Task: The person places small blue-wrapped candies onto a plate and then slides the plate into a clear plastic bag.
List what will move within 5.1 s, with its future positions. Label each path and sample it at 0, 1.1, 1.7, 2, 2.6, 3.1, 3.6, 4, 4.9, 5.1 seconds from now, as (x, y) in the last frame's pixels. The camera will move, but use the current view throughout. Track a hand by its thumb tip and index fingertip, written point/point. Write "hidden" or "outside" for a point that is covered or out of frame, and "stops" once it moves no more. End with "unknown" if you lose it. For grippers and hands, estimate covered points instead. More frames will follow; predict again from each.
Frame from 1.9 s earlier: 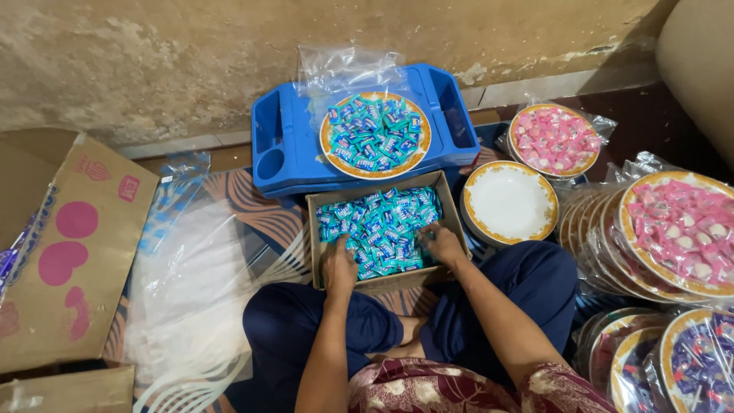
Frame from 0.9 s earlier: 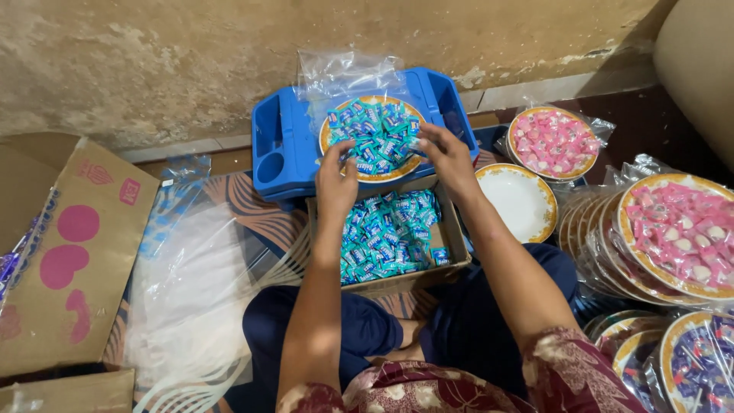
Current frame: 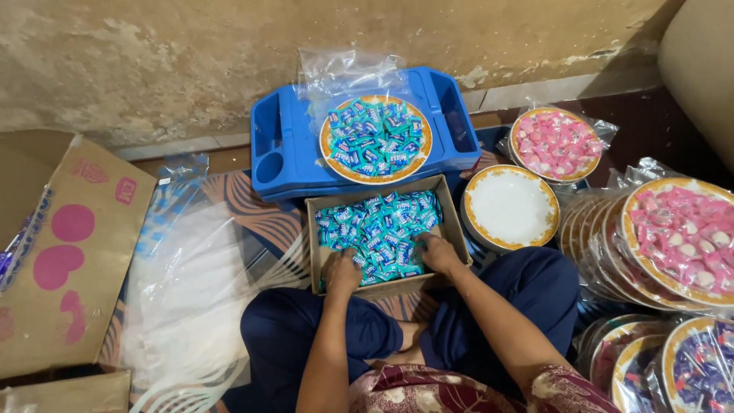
orange-rimmed plate of blue candies: (376, 139) (376, 139) (375, 141) (372, 143) (378, 144) (376, 142) (382, 142) (380, 142) (370, 153) (378, 148)
clear plastic bag: (351, 78) (351, 78) (351, 78) (351, 78) (352, 84) (353, 85) (346, 99) (340, 107) (343, 133) (371, 155)
blue-wrapped candy: (417, 244) (438, 220) hidden hidden hidden hidden hidden hidden hidden hidden
blue-wrapped candy: (353, 255) (336, 246) hidden hidden hidden hidden hidden hidden hidden hidden
left hand: (357, 264)/(355, 251) (336, 242)/(335, 235) (332, 152)/(332, 134) (338, 149)/(341, 130) (336, 143)/(336, 145) (323, 144)/(324, 140) (335, 165)/(337, 164) (335, 173)/(341, 171) (375, 192)/(359, 174) (388, 207)/(383, 191)
right hand: (418, 249)/(417, 242) (438, 214)/(437, 210) (421, 160)/(430, 146) (411, 157)/(424, 154) (414, 157)/(427, 152) (413, 158)/(427, 155) (416, 161)/(429, 157) (415, 161)/(429, 159) (412, 170)/(423, 164) (414, 170)/(427, 161)

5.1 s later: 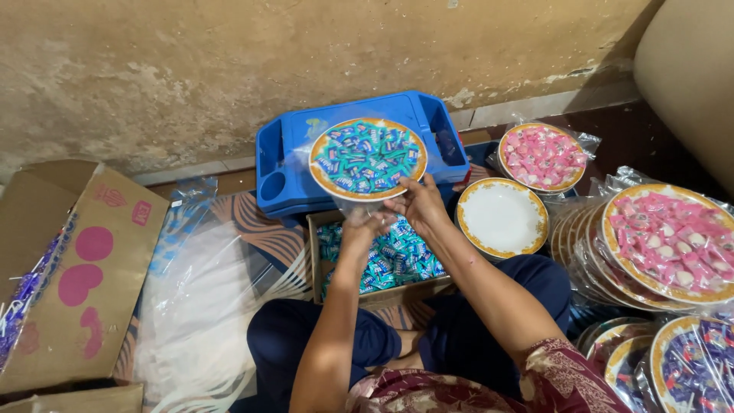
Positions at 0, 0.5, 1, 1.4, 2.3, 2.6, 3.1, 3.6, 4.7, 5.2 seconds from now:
orange-rimmed plate of blue candies: (368, 159) (377, 155) (368, 150) (365, 150) (369, 157) (370, 155) (373, 159) (374, 159) (396, 193) (444, 176)
clear plastic bag: (361, 166) (373, 175) (374, 190) (369, 189) (373, 196) (372, 193) (376, 187) (378, 184) (391, 188) (437, 171)
left hand: (380, 216)/(374, 200) (350, 245)/(348, 242) (356, 264)/(347, 256) (335, 259)/(330, 265) (329, 187)/(328, 190) (340, 183)/(332, 186) (357, 213)/(353, 209) (341, 195)/(340, 201) (363, 195)/(376, 203) (398, 188)/(400, 178)
right hand: (404, 179)/(417, 170) (401, 176)/(420, 172) (389, 174)/(403, 170) (418, 236)/(402, 206) (415, 168)/(420, 167) (414, 172)/(422, 165) (417, 199)/(417, 191) (417, 169)/(420, 181) (438, 214)/(437, 200) (513, 184)/(493, 169)

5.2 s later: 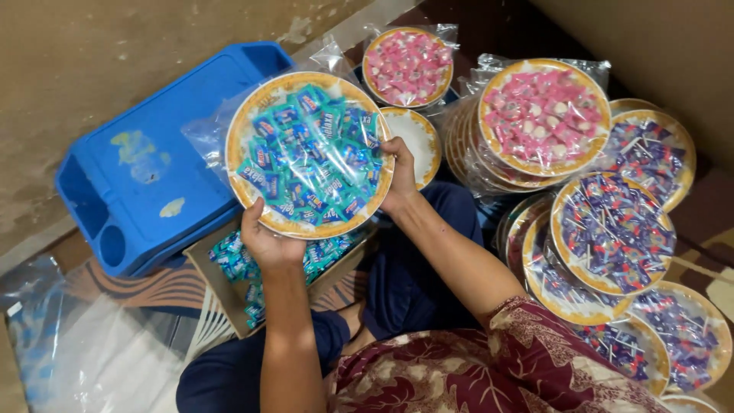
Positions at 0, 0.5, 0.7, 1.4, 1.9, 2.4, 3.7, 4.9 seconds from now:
orange-rimmed plate of blue candies: (310, 155) (350, 147) (364, 130) (498, 88) (551, 118) (558, 116) (525, 121) (525, 121)
clear plastic bag: (302, 149) (342, 140) (356, 125) (495, 82) (545, 112) (554, 110) (521, 115) (521, 115)
white plate with orange rim: (413, 147) (413, 147) (413, 147) (413, 147) (413, 147) (413, 147) (379, 164) (232, 137)
left hand: (257, 199)/(259, 179) (293, 168)/(304, 159) (311, 152)/(316, 144) (433, 109)/(438, 101) (499, 118)/(498, 115) (512, 112)/(488, 88) (352, 179)/(332, 164) (179, 180)/(132, 167)
right hand: (382, 145)/(355, 132) (416, 140)/(387, 127) (430, 127)/(404, 112) (601, 96)/(563, 85) (625, 132)/(609, 125) (618, 128)/(646, 115) (403, 155)/(407, 138) (289, 124)/(287, 82)

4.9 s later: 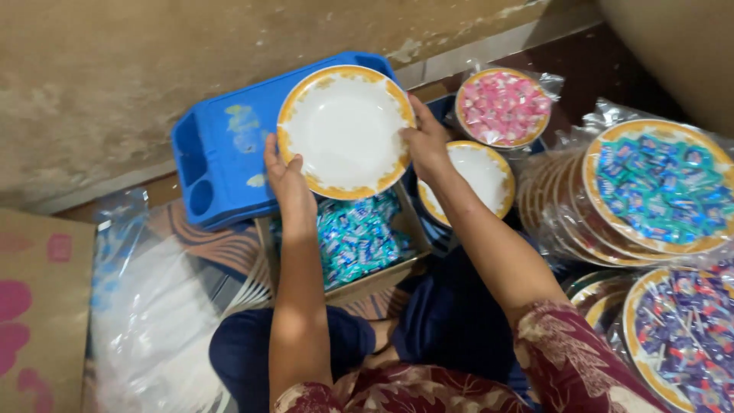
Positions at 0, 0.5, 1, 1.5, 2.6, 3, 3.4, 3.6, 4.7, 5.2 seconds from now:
white plate with orange rim: (346, 132) (310, 149) (287, 143) (298, 141) stops
clear plastic bag: hidden hidden (121, 342) (144, 321) (137, 325) (97, 305) (41, 243) (61, 245) (267, 157) (266, 172)
left hand: (300, 157)/(268, 136) (269, 176)/(240, 156) (222, 184)/(186, 176) (185, 329)/(156, 326) (124, 320)/(124, 322) (98, 277)/(98, 275) (95, 293)/(15, 266) (132, 238)/(17, 229) (232, 185)/(223, 182) (254, 217)/(251, 211)
right hand: (404, 133)/(414, 95) (363, 142)/(368, 113) (311, 137)/(301, 115) (182, 292)/(162, 287) (198, 269)/(193, 251) (155, 246)/(155, 237) (168, 131)/(168, 138) (198, 121)/(195, 129) (355, 181)/(356, 182) (354, 205)/(380, 159)

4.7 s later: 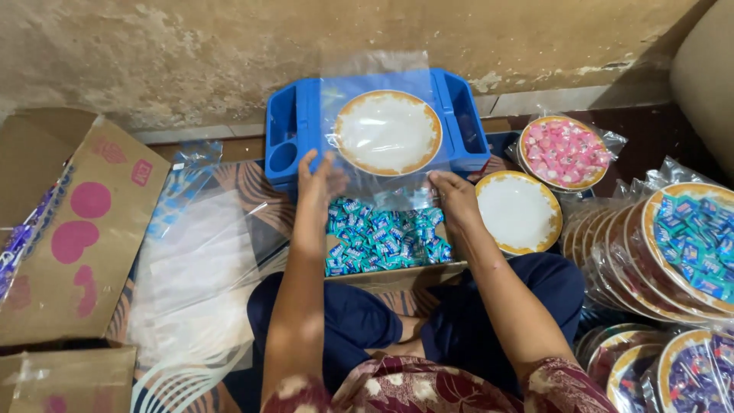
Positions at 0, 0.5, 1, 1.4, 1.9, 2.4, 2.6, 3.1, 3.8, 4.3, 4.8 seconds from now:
white plate with orange rim: (388, 132) (388, 132) (388, 132) (388, 132) (387, 135) (453, 202) (460, 248) (406, 265) (399, 258) (404, 228) (404, 201)
clear plastic bag: (378, 128) (387, 133) (390, 132) (393, 130) (384, 123) (391, 125) (399, 131) (409, 138) (415, 129) (414, 117) (386, 77)
left hand: (326, 154)/(313, 153) (341, 183)/(338, 178) (371, 193)/(336, 169) (323, 170)/(327, 161) (320, 158)/(324, 154) (330, 153)/(331, 149) (343, 163)/(341, 162) (354, 174)/(348, 170) (357, 170)/(354, 168) (352, 180)/(349, 174) (353, 199)/(347, 177)
right hand: (433, 174)/(431, 176) (436, 187)/(463, 157) (444, 171)/(443, 165) (448, 155)/(453, 141) (412, 161)/(417, 165) (505, 210)/(516, 193) (521, 242)/(518, 219) (459, 240)/(456, 211) (453, 239)/(451, 206) (458, 220)/(461, 193) (459, 198)/(463, 176)

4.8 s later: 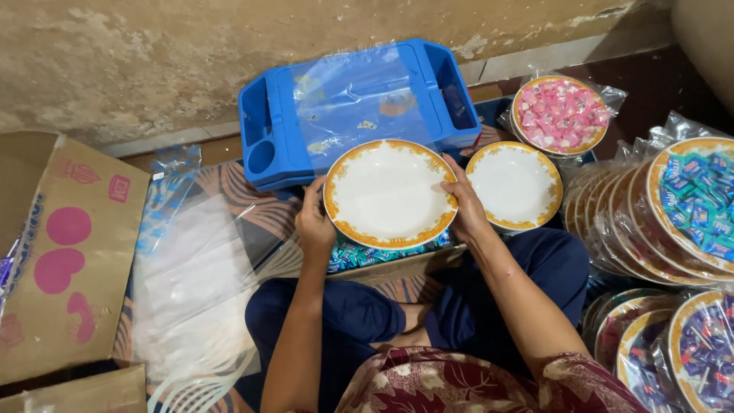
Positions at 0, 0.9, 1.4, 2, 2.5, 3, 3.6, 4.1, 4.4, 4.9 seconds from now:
white plate with orange rim: (391, 194) (363, 131) (359, 121) stops
blue-wrapped candy: hidden hidden hidden (336, 238) (325, 177) (349, 116) stops
blue-wrapped candy: hidden hidden hidden (418, 216) (418, 150) (368, 120) stops
blue-wrapped candy: hidden hidden hidden hidden hidden hidden (347, 237) (329, 212) (335, 141) (358, 122)
blue-wrapped candy: hidden hidden hidden hidden hidden hidden (414, 220) (430, 195) (411, 115) (369, 133)
left hand: (336, 199)/(326, 176) (316, 146)/(300, 122) (361, 247)/(352, 227) (335, 229)/(335, 228) (322, 187)/(316, 167) (340, 228)/(336, 214) (350, 238)/(350, 231) (332, 217)/(328, 206) (324, 139)/(310, 119) (356, 254)/(349, 233)
right hand: (450, 182)/(452, 157) (410, 126)/(425, 111) (420, 243)/(419, 221) (418, 217)/(417, 211) (431, 142)/(427, 136) (416, 213)/(411, 204) (410, 230)/(406, 223) (427, 190)/(423, 186) (406, 120)/(409, 102) (416, 241)/(417, 226)

